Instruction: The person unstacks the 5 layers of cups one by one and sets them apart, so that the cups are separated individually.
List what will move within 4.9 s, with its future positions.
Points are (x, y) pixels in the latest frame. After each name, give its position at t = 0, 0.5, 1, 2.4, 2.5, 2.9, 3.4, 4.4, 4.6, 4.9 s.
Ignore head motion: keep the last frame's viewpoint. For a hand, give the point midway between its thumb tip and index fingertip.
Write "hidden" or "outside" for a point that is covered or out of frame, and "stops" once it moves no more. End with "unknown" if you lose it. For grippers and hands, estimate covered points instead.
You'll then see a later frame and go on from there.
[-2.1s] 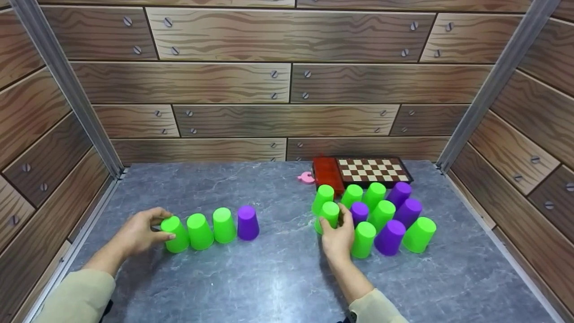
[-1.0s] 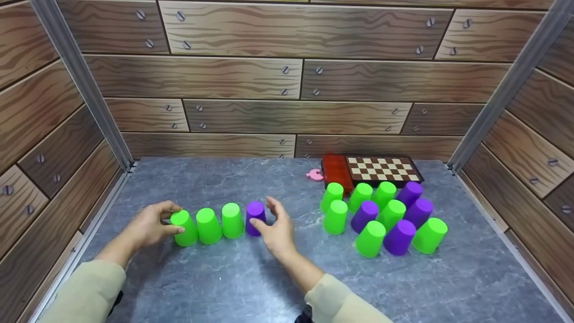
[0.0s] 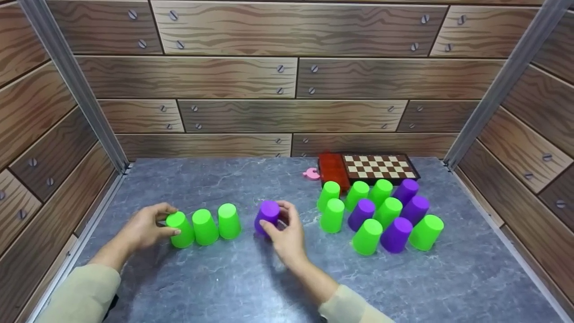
purple plastic cup: (266, 218) (317, 231) (332, 240) stops
green plastic cup: (229, 222) (229, 222) (229, 222) (229, 222) (229, 222) (229, 222) (229, 222) (240, 206) (253, 196) (274, 189)
right hand: (278, 215) (327, 227) (341, 236) (339, 217) (329, 213) (273, 208) (240, 211) (248, 202) (260, 191) (280, 184)

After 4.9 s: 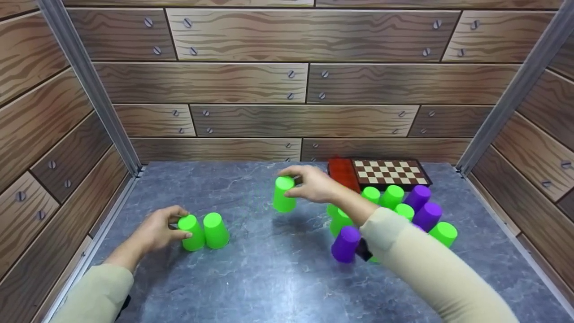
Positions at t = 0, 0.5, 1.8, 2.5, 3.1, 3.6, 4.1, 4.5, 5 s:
green plastic cup: (284, 194) (303, 195) (306, 202) stops
green plastic cup: (215, 231) (215, 231) (215, 231) (215, 231) (215, 231) (215, 231) (215, 231) (221, 237) (250, 241)
right hand: (290, 189) (310, 192) (314, 198) (312, 193) (260, 196) (227, 216) (222, 225) (229, 231) (259, 233)

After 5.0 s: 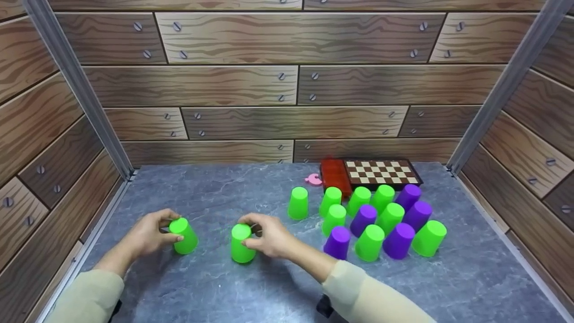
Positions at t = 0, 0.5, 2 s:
green plastic cup: (242, 243) (279, 245) (298, 248)
green plastic cup: (184, 236) (184, 236) (252, 224)
left hand: (195, 232) (195, 232) (258, 221)
right hand: (251, 235) (288, 237) (308, 240)

